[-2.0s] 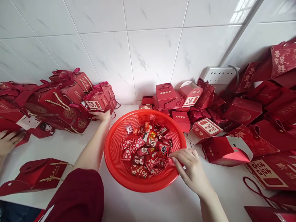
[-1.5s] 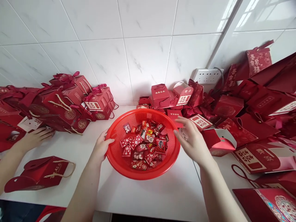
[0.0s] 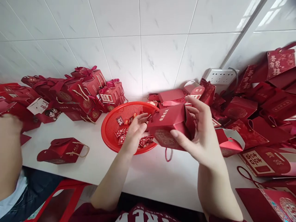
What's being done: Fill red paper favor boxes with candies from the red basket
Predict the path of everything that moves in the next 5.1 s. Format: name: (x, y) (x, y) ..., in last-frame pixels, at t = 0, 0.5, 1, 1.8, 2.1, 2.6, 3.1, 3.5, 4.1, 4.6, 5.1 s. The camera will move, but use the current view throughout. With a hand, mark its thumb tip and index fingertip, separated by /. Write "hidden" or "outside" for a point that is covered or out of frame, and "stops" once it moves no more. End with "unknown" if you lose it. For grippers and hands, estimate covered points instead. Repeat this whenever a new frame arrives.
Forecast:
red favor box with cord handle: (169, 126) (170, 135) (165, 137) (168, 123) (172, 116) (170, 117) (162, 106) (160, 106) (160, 107) (161, 109) (167, 110)
left hand: (147, 124)/(148, 115) (150, 128)/(157, 125) (148, 127)/(154, 125) (154, 121)/(157, 114) (163, 112)/(169, 108) (156, 109)/(171, 112) (156, 106)/(163, 104) (156, 108)/(162, 104) (151, 107)/(162, 106) (152, 108)/(163, 109) (157, 110)/(167, 110)
right hand: (170, 131)/(186, 98) (175, 141)/(176, 114) (177, 136)/(171, 113) (181, 123)/(176, 109) (182, 119)/(178, 99) (179, 118)/(177, 100) (166, 122)/(168, 114) (163, 123)/(165, 113) (162, 123)/(163, 114) (165, 122)/(166, 111) (164, 125)/(166, 115)

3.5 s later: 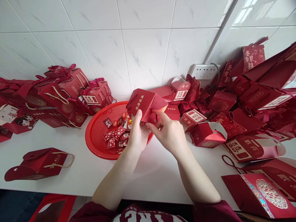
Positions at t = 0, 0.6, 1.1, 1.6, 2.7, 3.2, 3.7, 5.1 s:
red favor box with cord handle: (146, 107) (146, 108) (148, 109) (154, 110) (158, 112) (153, 114) (161, 118) (164, 122)
left hand: (141, 109)/(147, 104) (136, 108)/(148, 107) (137, 110)/(149, 109) (143, 112)/(154, 111) (152, 119)/(145, 102) (150, 120)/(137, 100) (163, 147)/(154, 114) unknown
right hand: (150, 124)/(152, 114) (148, 125)/(150, 115) (151, 124)/(153, 112) (151, 127)/(153, 116) (173, 109)/(178, 86) (158, 121)/(165, 94) (165, 116)/(170, 93) (173, 110)/(165, 113)

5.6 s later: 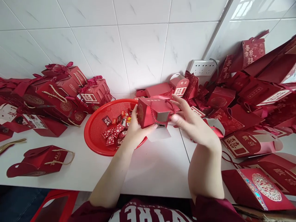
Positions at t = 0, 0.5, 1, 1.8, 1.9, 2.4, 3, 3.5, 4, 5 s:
red favor box with cord handle: (156, 113) (156, 107) (165, 123) (169, 129) (168, 129) (167, 130) (168, 130) (170, 128) (173, 123) (168, 123)
small red wrapped candy: hidden hidden hidden hidden hidden hidden (132, 119) (145, 122) (161, 126) (158, 125)
left hand: (158, 125)/(140, 102) (158, 122)/(141, 97) (149, 116)/(141, 127) (130, 113)/(129, 108) (133, 122)/(131, 114) (129, 127)/(130, 118) (135, 123)/(134, 123) (163, 127)/(167, 115) (142, 115)/(144, 108) (137, 136)/(137, 134)
right hand: (171, 116)/(172, 95) (162, 123)/(171, 94) (176, 114)/(186, 125) (184, 123)/(182, 133) (183, 123)/(183, 134) (181, 124)/(183, 135) (181, 124)/(183, 135) (183, 122)/(182, 132) (192, 124)/(184, 131) (185, 123)/(180, 132)

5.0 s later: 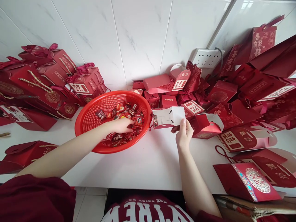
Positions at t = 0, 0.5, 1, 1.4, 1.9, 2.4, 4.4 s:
red favor box with cord handle: (166, 118) (167, 118) (170, 117) (169, 126) (165, 131) (168, 134) hidden
yellow and red wrapped candy: hidden hidden (161, 116) (163, 127) (165, 138) (165, 142) hidden
left hand: (133, 131)/(133, 129) (133, 122)/(133, 123) (161, 121)/(170, 111) (162, 135)/(171, 123) (162, 145)/(165, 149) (170, 158)/(166, 132) unknown
right hand: (185, 118)/(178, 128) (184, 119)/(178, 127) (184, 118)/(177, 127) (181, 123)/(178, 131) (176, 128)/(169, 128) (174, 135)/(174, 119) (120, 144)/(115, 147)

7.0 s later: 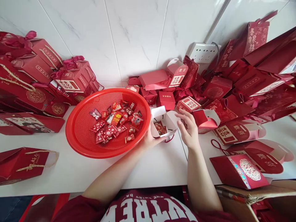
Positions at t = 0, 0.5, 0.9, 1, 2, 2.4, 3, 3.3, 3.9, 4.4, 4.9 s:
red favor box with cord handle: (163, 125) (169, 131) (168, 129) (168, 129) (167, 129) (166, 128) (168, 132) (173, 139) (123, 174) (49, 52) hidden
red flower-print candy packet: (160, 128) (167, 135) (169, 133) (169, 132) hidden hidden hidden hidden hidden hidden hidden
left hand: (166, 139)/(151, 116) (161, 137)/(160, 126) (157, 136)/(161, 129) (154, 134)/(161, 130) (158, 133)/(162, 121) (157, 131)/(162, 125) (158, 132)/(163, 127) (176, 150)/(177, 130) (117, 180)/(117, 138) (61, 49)/(33, 31) unknown
right hand: (178, 122)/(175, 115) (176, 122)/(175, 122) (182, 124)/(177, 121) (180, 126)/(177, 120) (177, 122)/(170, 126) (169, 126)/(166, 119) (176, 125)/(169, 128) (178, 128)/(175, 137) (175, 127)/(172, 132) (169, 128)/(167, 134) (165, 127)/(164, 135)

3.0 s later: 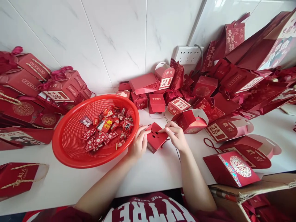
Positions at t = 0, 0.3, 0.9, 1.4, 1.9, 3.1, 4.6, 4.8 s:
red favor box with cord handle: (156, 137) (161, 144) (92, 189) (31, 68) hidden (37, 62) stops
small red favor box with gold lettering: (157, 103) (157, 103) (157, 103) (157, 103) (157, 103) (157, 103) (152, 127) (156, 136)
left hand: (147, 136)/(153, 132) (166, 154)/(166, 134) (92, 195)/(94, 150) (44, 64)/(15, 50) unknown
right hand: (164, 129)/(159, 132) (166, 131)/(165, 141) (165, 130)/(163, 136) (158, 132)/(159, 137) (155, 131)/(156, 138) (154, 133)/(155, 140) (159, 121)/(154, 114) (157, 126)/(150, 123)

